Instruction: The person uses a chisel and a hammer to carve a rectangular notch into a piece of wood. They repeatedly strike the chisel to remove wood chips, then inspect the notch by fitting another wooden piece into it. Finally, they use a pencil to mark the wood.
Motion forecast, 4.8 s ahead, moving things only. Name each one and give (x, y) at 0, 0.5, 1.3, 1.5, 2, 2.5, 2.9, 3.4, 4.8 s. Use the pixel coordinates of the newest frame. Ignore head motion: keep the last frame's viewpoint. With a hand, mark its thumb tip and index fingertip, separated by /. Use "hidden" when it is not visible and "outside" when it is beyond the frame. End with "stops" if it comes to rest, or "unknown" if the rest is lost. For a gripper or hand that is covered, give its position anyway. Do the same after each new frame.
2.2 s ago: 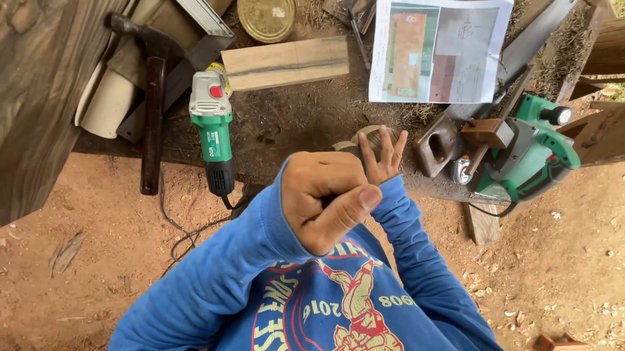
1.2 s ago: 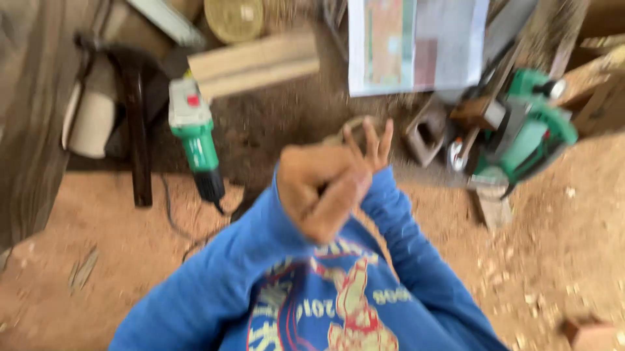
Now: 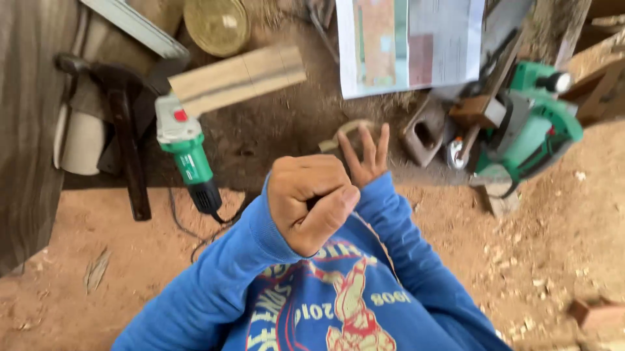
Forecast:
chisel with wooden handle and red band: hidden (327, 156) (314, 161) (338, 160) (384, 177) (340, 203) (351, 215) (486, 255) outside
notched wood piece with curved edge: (350, 139) (348, 149) (349, 165) (345, 165) (336, 168) (337, 175) (336, 181) (342, 183) (349, 185)
left hand: (349, 194)/(336, 206) (356, 209)/(350, 217) (341, 233)/(333, 238) (354, 226)/(345, 232) (307, 211)/(293, 188) (262, 228)/(248, 207) (274, 256)/(256, 216) (377, 311)/(360, 260) (533, 325)/(473, 288)
right hand: (341, 162)/(346, 136) (327, 180)/(348, 138) (357, 198)/(370, 172) (356, 200)/(374, 169) (357, 202)/(378, 177) (361, 190)/(380, 181) (369, 183)/(380, 184) (356, 179)/(376, 160) (352, 188)/(361, 151)

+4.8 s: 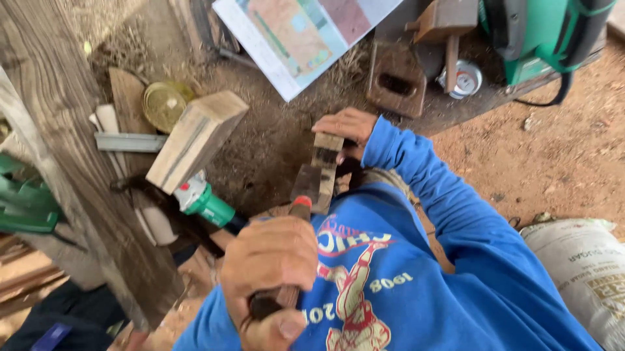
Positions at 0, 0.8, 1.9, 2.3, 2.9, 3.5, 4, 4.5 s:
chisel with wooden handle and red band: (301, 207) (203, 254) (226, 238) (251, 199) (225, 206) (223, 86) (230, 91) (230, 91)
notched wood piece with curved edge: (325, 168) (320, 175) (316, 181) (319, 178) (334, 159) (355, 168) (355, 172) (425, 155)
rectangular wood block with dark streak: (196, 140) (196, 140) (196, 140) (196, 140) (196, 140) (196, 140) (196, 140) (218, 159)
left hand: (298, 329)/(306, 282) outside/(275, 294) (231, 267)/(222, 256) (264, 231)/(251, 217) (255, 243)/(241, 224) (266, 135)/(240, 124) (216, 169)/(168, 166) (220, 191)/(176, 177)
right hand: (338, 166)/(314, 131) (338, 165)/(315, 130) (322, 209)/(323, 171) (324, 208)/(325, 170) (331, 197)/(354, 151) (389, 172)/(393, 136) (380, 176)/(388, 148) (467, 164)/(466, 159)

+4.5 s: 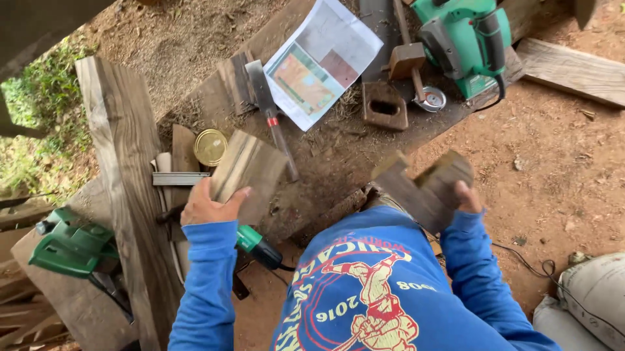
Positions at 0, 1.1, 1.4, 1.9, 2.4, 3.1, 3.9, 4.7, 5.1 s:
notched wood piece with curved edge: (425, 192) (358, 198) (331, 183) (329, 184) (321, 180) (323, 181) stops
rectangular wood block with dark streak: (248, 175) (333, 169) stops
left hand: (250, 193)/(216, 185) (367, 242)/(343, 184) (340, 214)/(327, 172) (301, 202)/(299, 172) (296, 201)/(282, 175) (298, 200)/(282, 178) stops
right hand: (464, 192)/(461, 188) (379, 194)/(379, 181) (347, 198)/(345, 181) (369, 202)/(379, 177) (365, 172)/(355, 146) (359, 168)/(358, 151) (359, 167)/(359, 152) (374, 183)/(367, 163) (374, 183)/(367, 163)

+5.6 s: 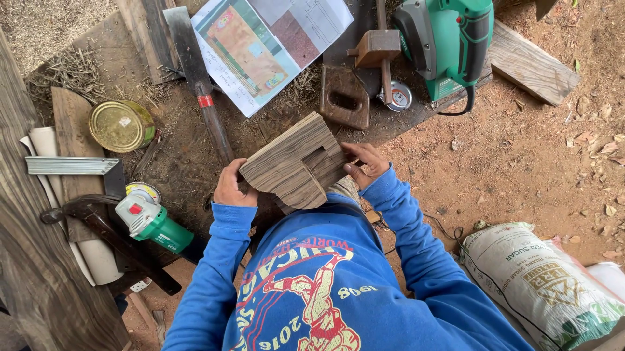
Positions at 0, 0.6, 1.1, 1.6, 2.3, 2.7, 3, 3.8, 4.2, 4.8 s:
notched wood piece with curved edge: (288, 168) (282, 171) (333, 167) (327, 177) (325, 211) (299, 182) (302, 181) (303, 178) (303, 175) (313, 175)
left hand: (259, 180)/(242, 159) (256, 180)/(242, 158) (265, 201)/(238, 176) (283, 206)/(263, 165) (297, 221)/(292, 191) (286, 206)/(263, 175) (284, 198)/(261, 169) (286, 213)/(269, 190) stops
right hand: (345, 168)/(344, 144) (312, 154)/(282, 124) (359, 171)/(356, 141) (357, 180)/(352, 151) (347, 198)/(336, 187) (339, 184)/(336, 159) (339, 183)/(343, 159) (353, 176)/(351, 157) (353, 172)/(348, 155) (367, 169)/(361, 162)

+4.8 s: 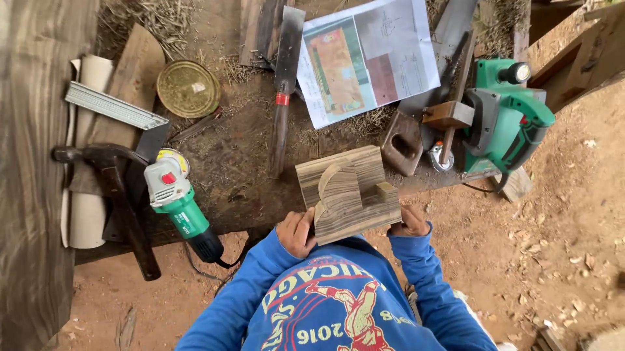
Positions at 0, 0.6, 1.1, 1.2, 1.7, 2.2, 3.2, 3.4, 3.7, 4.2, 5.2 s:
left hand: (315, 235)/(313, 207) (314, 231)/(311, 207) (314, 231)/(312, 206) (314, 231)/(312, 206) (306, 207)/(322, 190) (314, 200)/(339, 180) (298, 236)/(295, 214) (297, 237)/(294, 217) (297, 235)/(295, 218) (299, 231)/(296, 214) (344, 252)/(328, 214)
right hand: (394, 214)/(392, 206) (389, 219)/(391, 209) (392, 214)/(391, 206) (392, 212)/(391, 204) (390, 208)/(391, 199) (386, 206)/(389, 199) (350, 231)/(348, 205) (350, 229)/(348, 206) (353, 228)/(351, 204) (352, 222)/(347, 201) (370, 222)/(357, 222)

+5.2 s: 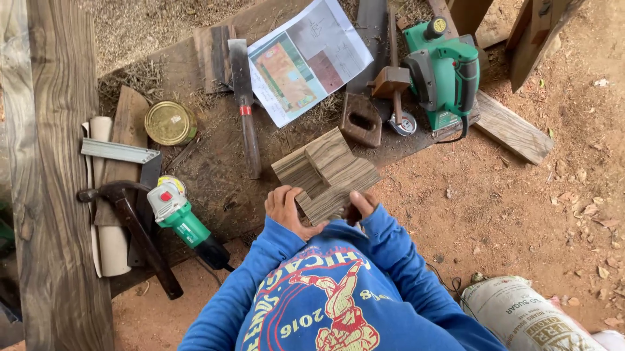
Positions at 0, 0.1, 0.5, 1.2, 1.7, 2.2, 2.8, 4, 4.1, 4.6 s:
notched wood piece with curved edge: (337, 181) (339, 183) (329, 186) (326, 178) (326, 181) (330, 182) (330, 187) (343, 188) (342, 188) (348, 190)
left hand: (327, 222)/(300, 188) (327, 222)/(301, 188) (312, 215)/(293, 186) (313, 216)/(290, 184) (308, 216)/(290, 186) (307, 221)/(288, 187) (307, 226)/(287, 193) (307, 221)/(297, 204) stops
right hand: (356, 197)/(349, 203) (356, 200)/(357, 204) (361, 190)/(369, 173) (364, 182)/(368, 170) (369, 181)/(371, 172) (373, 180)/(374, 171) (374, 182)/(374, 173) (376, 196)/(380, 187) (377, 198)/(381, 189) (385, 198)/(386, 187)

